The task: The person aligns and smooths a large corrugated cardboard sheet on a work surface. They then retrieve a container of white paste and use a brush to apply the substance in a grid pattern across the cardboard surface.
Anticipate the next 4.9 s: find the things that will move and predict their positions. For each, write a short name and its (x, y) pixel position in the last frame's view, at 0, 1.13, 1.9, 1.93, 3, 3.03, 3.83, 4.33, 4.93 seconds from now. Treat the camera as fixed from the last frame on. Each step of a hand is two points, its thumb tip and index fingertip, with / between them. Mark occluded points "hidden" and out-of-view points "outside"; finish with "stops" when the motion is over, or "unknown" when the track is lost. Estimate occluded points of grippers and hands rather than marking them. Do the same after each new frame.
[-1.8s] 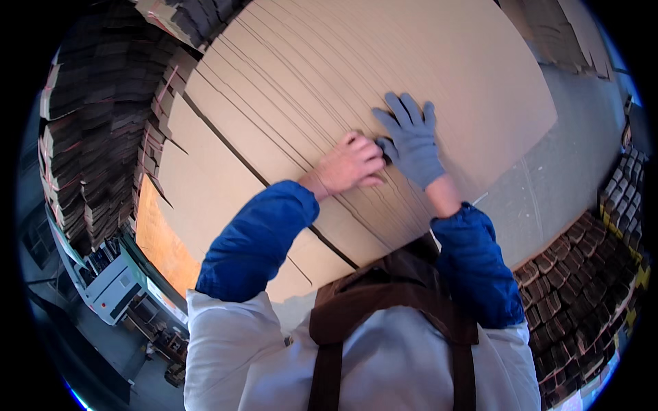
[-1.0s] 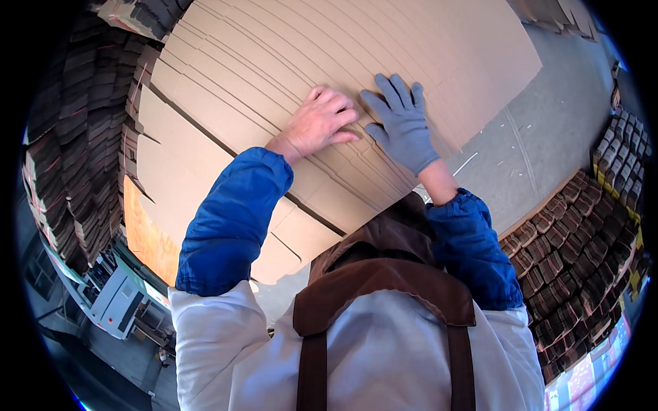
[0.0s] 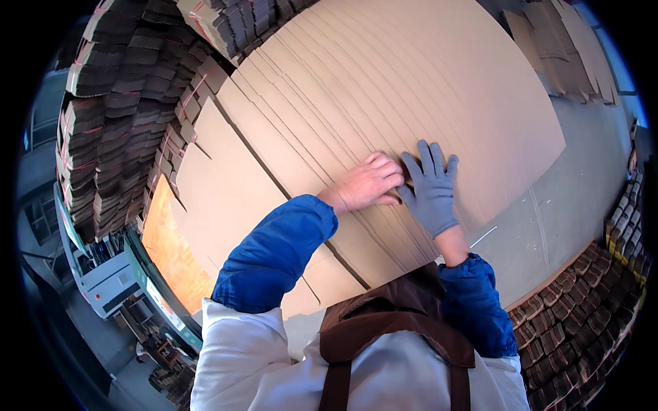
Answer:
left hand: (396, 204)/(399, 185) (378, 184)/(375, 166) (372, 181)/(371, 163) (372, 180)/(371, 163) (296, 120)/(295, 105) (295, 120)/(293, 105) (306, 119)/(303, 107) (309, 115)/(307, 97) (291, 113)/(285, 93)

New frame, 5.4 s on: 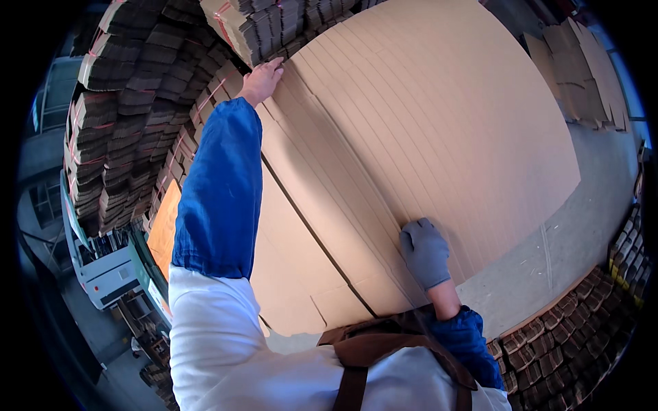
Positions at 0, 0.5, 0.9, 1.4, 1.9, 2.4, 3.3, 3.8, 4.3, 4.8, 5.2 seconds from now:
fanned stack of corrugated cardboard sheets: (432, 139) (432, 139) (432, 140) (434, 137) (427, 141) (434, 170) (444, 177) (443, 173) (431, 151) (429, 151) (429, 141)
left hand: (281, 71)/(282, 60) (280, 59)/(280, 59) (283, 61)/(283, 60) (284, 61)/(284, 61) (276, 57)/(272, 52) (360, 169)/(347, 130) (364, 169)/(344, 124) (365, 165)/(344, 124) (369, 173)/(347, 130) (363, 163)/(347, 130) (285, 79)/(281, 61)
right hand: (403, 234)/(407, 235) (403, 235)/(407, 236) (402, 235)/(406, 236) (402, 235)/(407, 236) (401, 232)/(406, 234) (409, 230)/(412, 227) (425, 269)/(424, 264) (423, 268)/(424, 266) (406, 240)/(412, 240) (395, 215)/(405, 215) (394, 218)/(403, 217)

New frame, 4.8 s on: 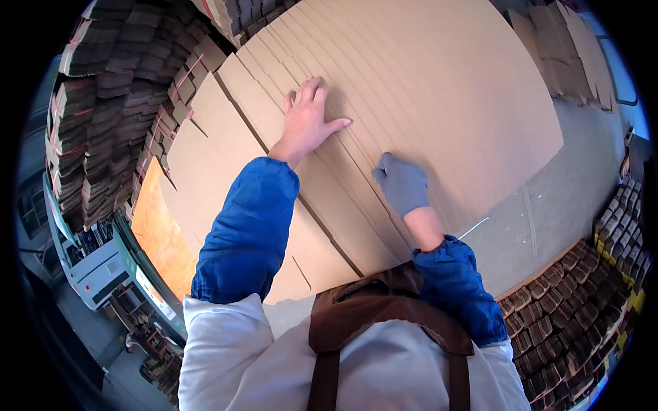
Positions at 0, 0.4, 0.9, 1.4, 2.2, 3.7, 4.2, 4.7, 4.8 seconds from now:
fanned stack of corrugated cardboard sheets: (409, 108) (410, 99) (411, 96) (409, 97) (409, 99) (415, 124) stops
left hand: (344, 120)/(327, 88) (265, 44)/(261, 29) (263, 30)/(264, 26) (257, 27)/(258, 28) (263, 24)/(262, 25) (360, 170)/(359, 145) (382, 204)/(389, 186) unknown
right hand: (377, 170)/(387, 170) (376, 174)/(385, 173) (374, 176)/(385, 174) (373, 177)/(384, 175) (375, 177)/(386, 174) (380, 157)/(378, 132) (401, 180)/(404, 151) stops

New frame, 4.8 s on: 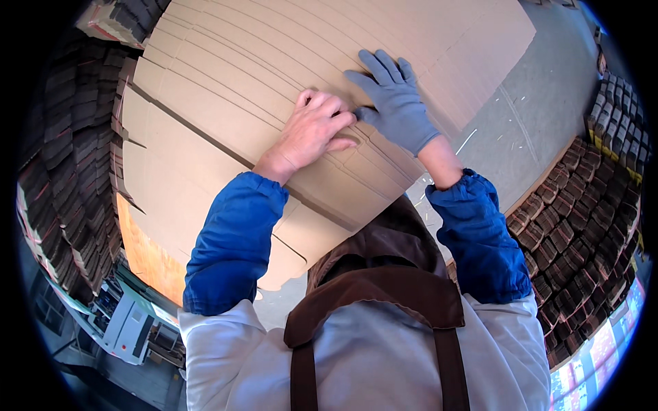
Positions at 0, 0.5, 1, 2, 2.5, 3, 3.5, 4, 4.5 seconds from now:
fanned stack of corrugated cardboard sheets: (360, 46) (348, 34) (339, 25) (338, 19) (336, 22) (333, 26) (320, 44) stops
left hand: (350, 144)/(349, 124) (353, 145)/(347, 123) (279, 68)/(279, 62) (277, 75)/(273, 75) (278, 74)/(273, 75) (296, 104)/(292, 89) (310, 120)/(303, 94) (305, 122)/(297, 96) unknown
right hand: (363, 107)/(349, 72) (354, 113)/(351, 76) (346, 120)/(352, 114) (341, 114)/(348, 115) (341, 115)/(348, 114) (338, 106)/(337, 72) unknown

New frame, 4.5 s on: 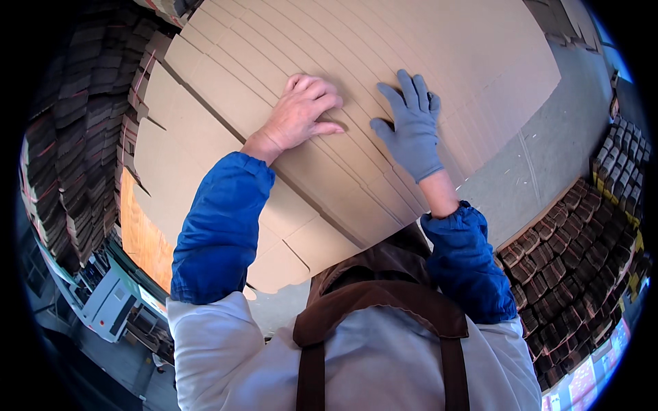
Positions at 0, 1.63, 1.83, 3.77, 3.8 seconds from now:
right hand: (377, 121)/(382, 87) (374, 136)/(366, 96) (374, 137)/(366, 95) (352, 136)/(363, 87) (352, 136)/(363, 87)

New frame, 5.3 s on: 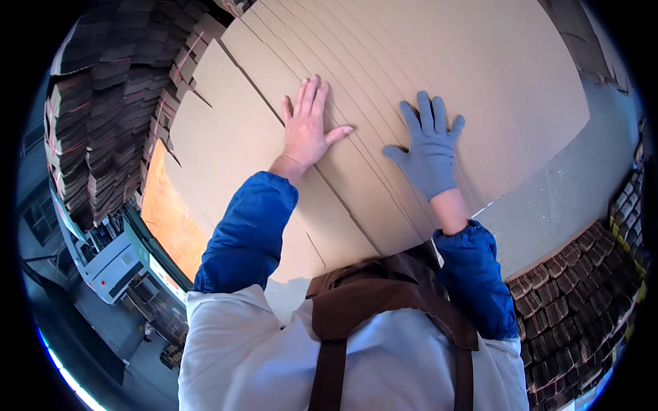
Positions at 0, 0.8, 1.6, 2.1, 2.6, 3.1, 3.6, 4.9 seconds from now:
right hand: (391, 147)/(406, 105) (391, 144)/(407, 101) (390, 144)/(405, 102) (389, 144)/(405, 103) (390, 146)/(405, 104) (392, 143)/(406, 101) (390, 141)/(405, 100) (378, 137)/(386, 104)

